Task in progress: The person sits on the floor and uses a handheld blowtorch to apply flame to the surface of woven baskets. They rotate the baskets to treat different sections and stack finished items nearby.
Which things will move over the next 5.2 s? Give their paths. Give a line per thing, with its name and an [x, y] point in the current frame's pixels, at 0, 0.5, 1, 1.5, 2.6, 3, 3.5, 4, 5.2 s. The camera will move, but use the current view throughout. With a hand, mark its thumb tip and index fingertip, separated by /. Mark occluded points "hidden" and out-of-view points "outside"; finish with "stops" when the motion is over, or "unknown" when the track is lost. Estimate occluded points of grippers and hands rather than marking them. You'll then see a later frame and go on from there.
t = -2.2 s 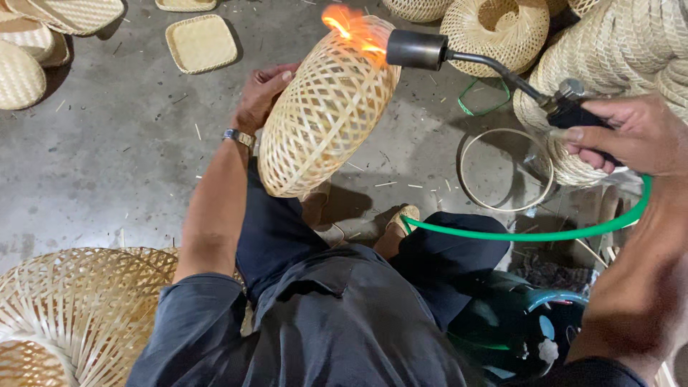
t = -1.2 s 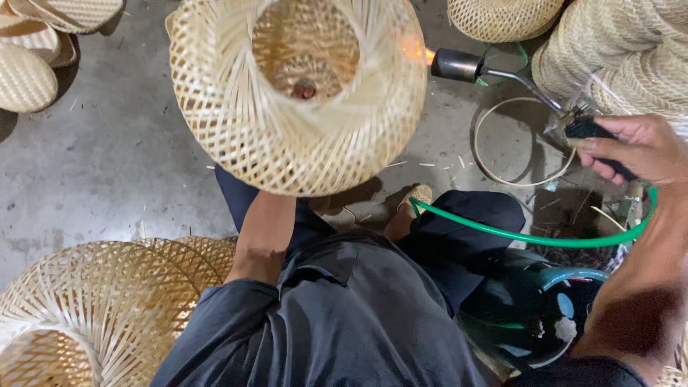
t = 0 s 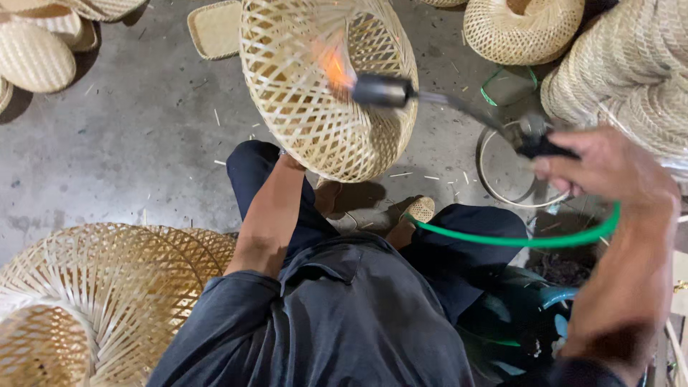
round woven bamboo basket: [328, 81] [334, 96] [334, 70] [352, 93] [304, 67] [314, 64] [285, 58] [286, 49] [319, 55]
gas blowtorch with green hose: [478, 116] [527, 70] [494, 137] [527, 49] [519, 104] [490, 130] [529, 75] [497, 89] [487, 93]
left hand: [305, 84]/[329, 78] [299, 86]/[324, 82] [296, 78]/[319, 70] [314, 88]/[320, 75] [295, 86]/[307, 67] [279, 79]/[294, 60] [263, 83]/[283, 63] [254, 84]/[273, 55] [260, 32]/[248, 11]
right hand: [540, 167]/[543, 169] [567, 122]/[558, 118] [547, 183]/[546, 183] [578, 108]/[572, 112] [563, 157]/[554, 153] [537, 181]/[529, 178] [546, 144]/[546, 148] [520, 153]/[518, 156] [533, 156]/[528, 157]

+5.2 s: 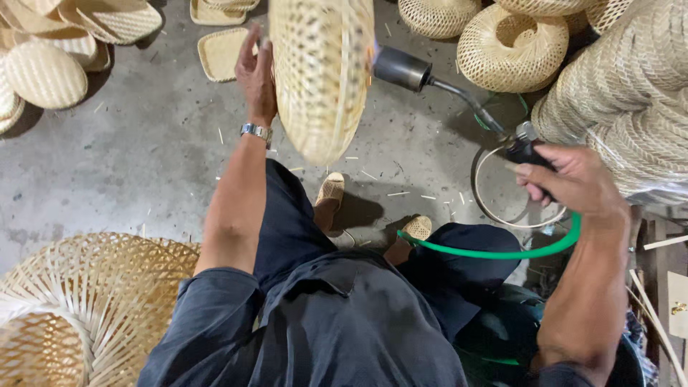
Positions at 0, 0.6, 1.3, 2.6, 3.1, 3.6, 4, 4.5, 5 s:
round woven bamboo basket: [320, 70] [324, 79] [262, 59] hidden [49, 343] hidden hidden hidden hidden
gas blowtorch with green hose: [478, 110] [534, 100] [492, 134] [424, 158] [416, 146] [384, 148] [374, 173] [380, 151] [382, 148]
left hand: [266, 47]/[255, 27] [304, 73]/[313, 65] [267, 99]/[268, 92] unknown
right hand: [521, 170]/[516, 171] [563, 154]/[554, 149] [481, 140]/[482, 144] [427, 177]/[427, 181] [422, 182]/[426, 185] [387, 192]/[390, 186] [363, 196]/[367, 181] [361, 196]/[375, 173] [584, 300]/[595, 291]

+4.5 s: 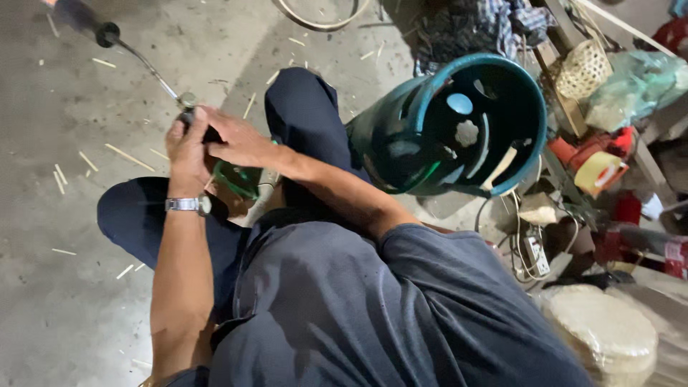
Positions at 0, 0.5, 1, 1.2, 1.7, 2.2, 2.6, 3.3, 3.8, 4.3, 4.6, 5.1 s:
gas blowtorch with green hose: [167, 88] [167, 81] [159, 82] [158, 90] [172, 89] [154, 94] [140, 94] [138, 102] [149, 102] [160, 91] [157, 89] [112, 99]
teal gas cylinder: [446, 129] [446, 129] [460, 133] [459, 139] [457, 150] [451, 107] [448, 82] [455, 64] [451, 33] [450, 37] outside outside
thin bamboo hoop: [323, 5] [323, 5] [323, 5] [323, 5] [323, 5] [323, 5] [323, 5] [323, 5] [323, 5] [323, 5] [323, 5] outside
left hand: [199, 110]/[204, 110] [197, 104]/[201, 107] [194, 107]/[198, 108] [195, 116]/[197, 117] [204, 119]/[203, 120] [187, 130]/[190, 129] [180, 128]/[181, 126] [182, 137]/[184, 135] [187, 141]/[186, 139] [196, 135]/[194, 133] [187, 126]/[187, 125] [149, 146]/[154, 140]
right hand: [210, 145]/[194, 113] [457, 32]/[464, 11] [450, 116]/[441, 75] [434, 128]/[437, 104] [419, 103]/[451, 102] [502, 0]/[515, 24] [550, 5]/[554, 16] [546, 3]/[542, 31] outside outside [314, 59]/[325, 52] [313, 64]/[321, 49]

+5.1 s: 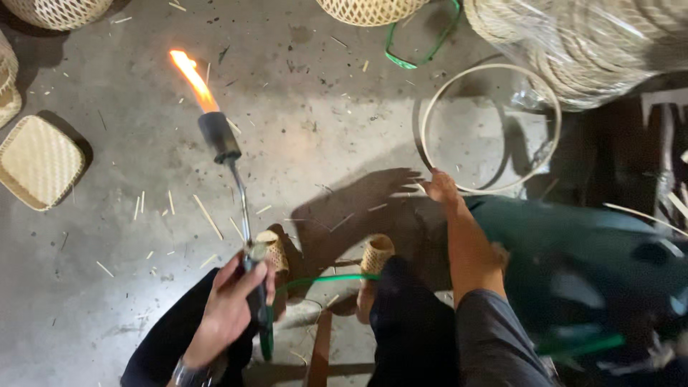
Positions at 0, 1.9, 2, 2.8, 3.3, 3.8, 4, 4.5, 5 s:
gas blowtorch with green hose: [244, 210] [238, 167] [234, 166] [224, 173] [231, 167] [239, 165] [244, 166] [247, 158] [242, 164]
teal gas cylinder: [581, 279] [581, 279] [581, 279] [581, 279] [581, 279] [581, 279] [581, 279] [593, 190] [587, 187]
thin bamboo hoop: [491, 129] outside outside hidden hidden hidden hidden hidden hidden
left hand: [260, 271]/[265, 260] [264, 181]/[262, 182] [258, 181]/[258, 184] [252, 189]/[252, 190] [258, 189]/[257, 188] [266, 182]/[263, 181] [268, 186]/[265, 186] [272, 183]/[271, 180] [268, 194]/[264, 191]
right hand: [419, 179]/[431, 167] outside outside outside [650, 210]/outside [573, 220]/[610, 190] [629, 220]/[670, 199] outside outside

